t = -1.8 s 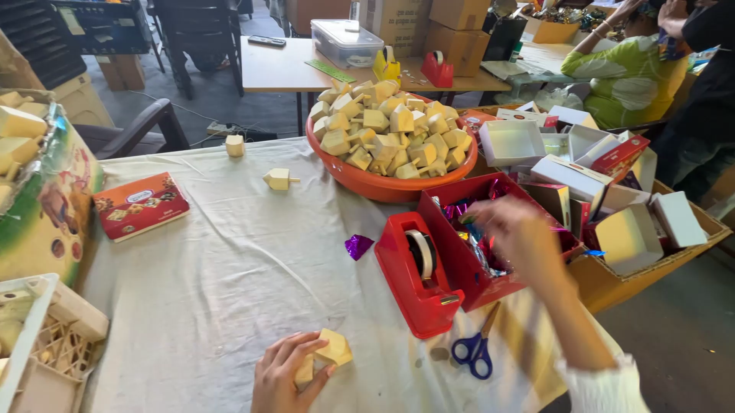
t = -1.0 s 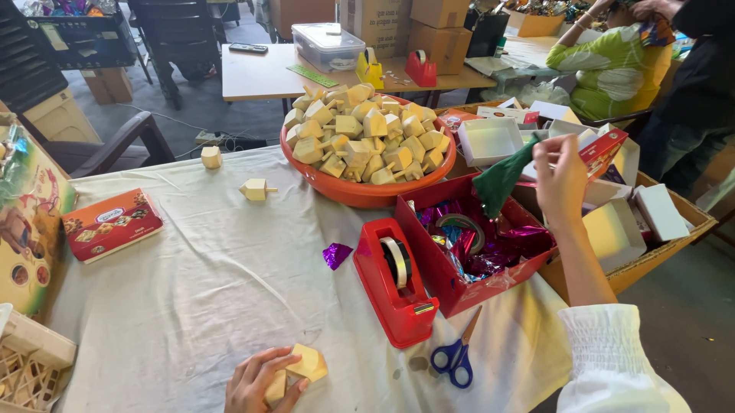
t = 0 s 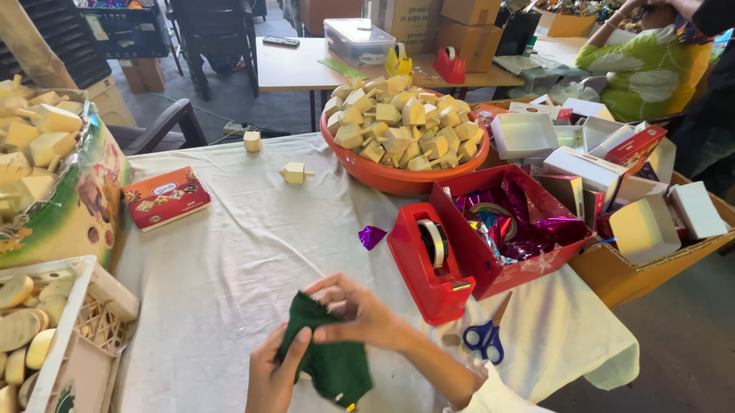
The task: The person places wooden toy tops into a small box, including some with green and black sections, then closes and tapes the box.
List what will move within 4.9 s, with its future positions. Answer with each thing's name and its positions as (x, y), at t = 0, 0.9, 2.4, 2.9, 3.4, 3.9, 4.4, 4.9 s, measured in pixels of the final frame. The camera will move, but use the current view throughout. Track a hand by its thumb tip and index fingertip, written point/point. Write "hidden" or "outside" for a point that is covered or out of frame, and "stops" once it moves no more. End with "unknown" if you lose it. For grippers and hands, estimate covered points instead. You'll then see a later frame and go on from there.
dark green cloth: (330, 353) (335, 324) (312, 296) (357, 305) (357, 280) (324, 306) (328, 312) (332, 319)
wooden spinning top: hidden hidden (303, 307) (294, 287) (302, 292) (318, 316) (312, 318) (321, 329)
wooden spinning top: (350, 331) (350, 331) (350, 331) (350, 331) (346, 277) stops
left hand: (305, 334)/(312, 335) (327, 331)/(325, 313) (322, 308)/(287, 285) (307, 293)/(271, 277) (316, 299)/(276, 279) (335, 326)/(301, 279) (333, 330)/(299, 282) (325, 335)/(310, 305)
right hand: (319, 334)/(313, 292) (344, 306)/(336, 272) (327, 311)/(308, 302) (352, 304)/(350, 298) (344, 292)/(345, 263) (329, 317)/(312, 305) (338, 316)/(325, 311) (339, 319)/(324, 313)

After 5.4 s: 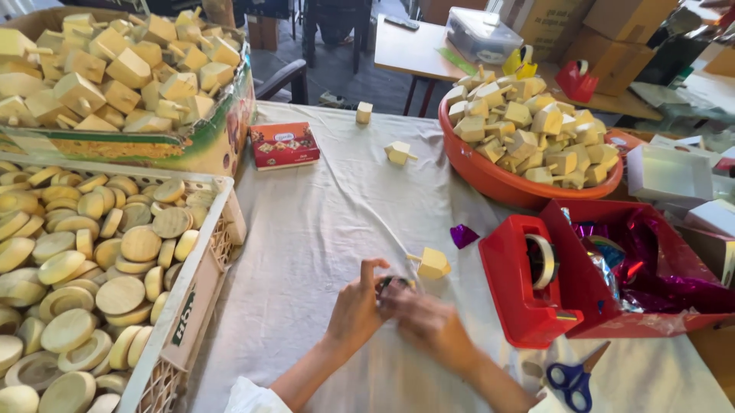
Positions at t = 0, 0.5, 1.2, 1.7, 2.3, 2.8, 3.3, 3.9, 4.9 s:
dark green cloth: (393, 290) (442, 272) (400, 290) (401, 284) (404, 293) (420, 281) (418, 279) (443, 267) (414, 299)
wooden spinning top: (385, 293) (396, 286) (389, 290) (386, 291) (388, 295) (400, 286) (399, 284) (426, 288) (390, 272)
left hand: (400, 301)/(381, 264) (400, 303)/(379, 268) (396, 302)/(384, 271) (396, 300)/(390, 280) (389, 306)/(390, 280) (389, 298)/(381, 268) (394, 302)/(386, 267) (408, 302)/(406, 280) (405, 287)/(389, 252)
right hand: (405, 314)/(394, 299) (444, 284)/(436, 265) (409, 307)/(398, 293) (412, 304)/(400, 286) (407, 309)/(395, 296) (426, 297)/(416, 276) (419, 291)/(406, 272) (448, 258)/(439, 252) (422, 280)/(414, 274)

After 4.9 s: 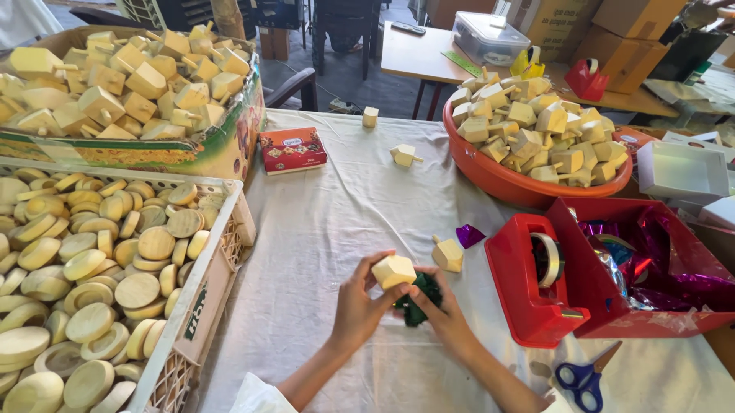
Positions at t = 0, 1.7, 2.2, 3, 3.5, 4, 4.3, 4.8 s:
dark green cloth: (418, 298) (405, 291) (407, 295) (406, 303) (407, 289) (426, 283) (413, 291) (431, 280)
wooden spinning top: (394, 272) (355, 262) stops
wooden spinning top: (448, 255) (379, 285) (387, 289) (393, 288) (397, 288) (408, 287) (397, 288) (399, 287)
right hand: (426, 280)/(418, 274) (392, 302)/(388, 273) (412, 307)/(401, 287) (408, 311)/(391, 292) (407, 296)/(396, 275) (421, 277)/(419, 265) stops

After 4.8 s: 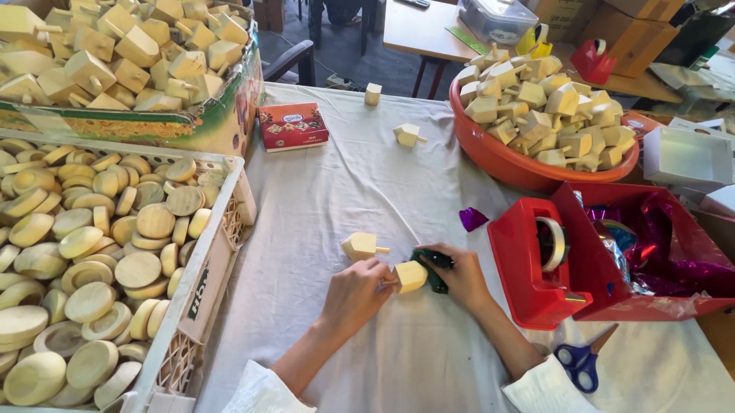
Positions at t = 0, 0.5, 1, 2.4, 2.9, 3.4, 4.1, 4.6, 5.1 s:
dark green cloth: (433, 266) (424, 262) (452, 255) (421, 263) (434, 263) (430, 276) (406, 273) (411, 278) (402, 278)
wooden spinning top: (410, 275) (381, 259) (424, 281) (397, 264) (401, 273) (409, 284) (401, 280) (396, 277) (408, 274)
left hand: (396, 287)/(392, 275) (387, 253)/(376, 226) (418, 294)/(421, 259) (398, 278)/(404, 257) (408, 290)/(391, 258) (415, 300)/(405, 268) (390, 277)/(381, 281) (388, 278)/(383, 271) (384, 278)/(381, 278)
right hand: (421, 262)/(418, 249) (429, 250)/(421, 241) (453, 243)/(441, 244) (432, 249)/(410, 237) (426, 257)/(417, 245) (412, 268)/(412, 257) (412, 259)/(408, 257) (413, 269)/(389, 253) (391, 285)/(382, 263)

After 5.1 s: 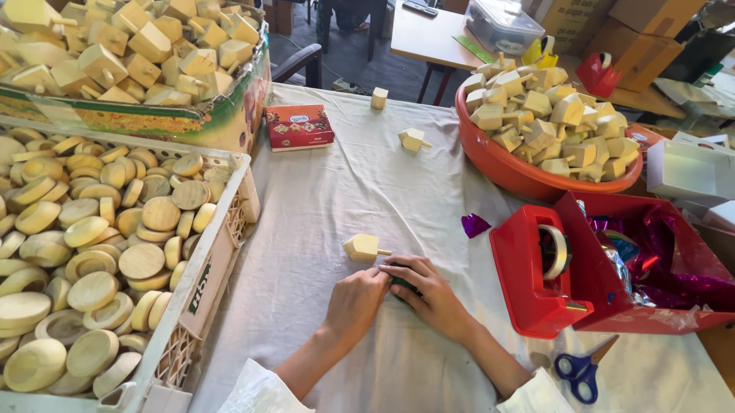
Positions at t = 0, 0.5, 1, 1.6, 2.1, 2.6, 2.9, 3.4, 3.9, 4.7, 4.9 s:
dark green cloth: (403, 282) (446, 264) hidden hidden (490, 203) (490, 203) (490, 203) (490, 203) (476, 205) (429, 266) (442, 265)
wooden spinning top: (362, 248) (362, 248) (362, 248) (362, 248) (361, 251) (361, 254) (369, 255) (374, 252) (377, 247) (378, 228) (378, 228)
wooden spinning top: (409, 278) (422, 275) (408, 255) (412, 268) (413, 267) (421, 268) (423, 267) (406, 255) (399, 254) (399, 254) (394, 236)
left hand: (385, 283)/(383, 282) (400, 285)/(398, 267) (388, 269)/(383, 254) (392, 276)/(388, 259) (389, 271)/(383, 244) (352, 268)/(359, 232) (386, 271)/(367, 231) (358, 264)/(383, 239) (378, 260)/(382, 233) (405, 278)/(395, 231) (404, 253)/(405, 226)
right hand: (392, 289)/(384, 268) (458, 241)/(440, 242) (464, 182)/(478, 169) (475, 196)/(480, 192) (398, 292)/(398, 254) (418, 284)/(402, 257) (423, 278)/(403, 254) (393, 270)/(397, 237) (479, 175)/(483, 177) (431, 262)/(427, 239) (446, 258)/(446, 238)

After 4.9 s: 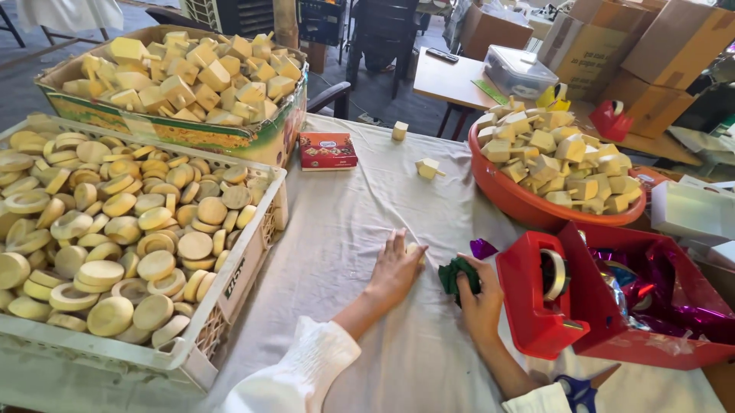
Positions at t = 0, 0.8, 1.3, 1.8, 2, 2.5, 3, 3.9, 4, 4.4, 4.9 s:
round wooden discs: hidden hidden hidden hidden hidden hidden hidden (259, 224) (315, 241) (436, 242) hidden
left hand: (423, 269)/(426, 244) (249, 213)/(250, 195) (237, 243)/(252, 206) (267, 235)/(251, 222) (268, 216)/(261, 194) (258, 229)/(250, 210) (251, 239)/(242, 225) (276, 231)/(279, 196) (333, 247)/(332, 214) (447, 244)/(441, 233) (432, 287)/(430, 261)
right hand: (463, 274)/(464, 255) (457, 276)/(456, 260) (454, 279)/(453, 262) (452, 280)/(451, 262) (452, 280)/(451, 262) (452, 280)/(449, 262) (452, 281)/(449, 264) (450, 280)/(447, 265) (449, 280)/(447, 266) (460, 246)/(437, 238) (443, 256)/(429, 264)

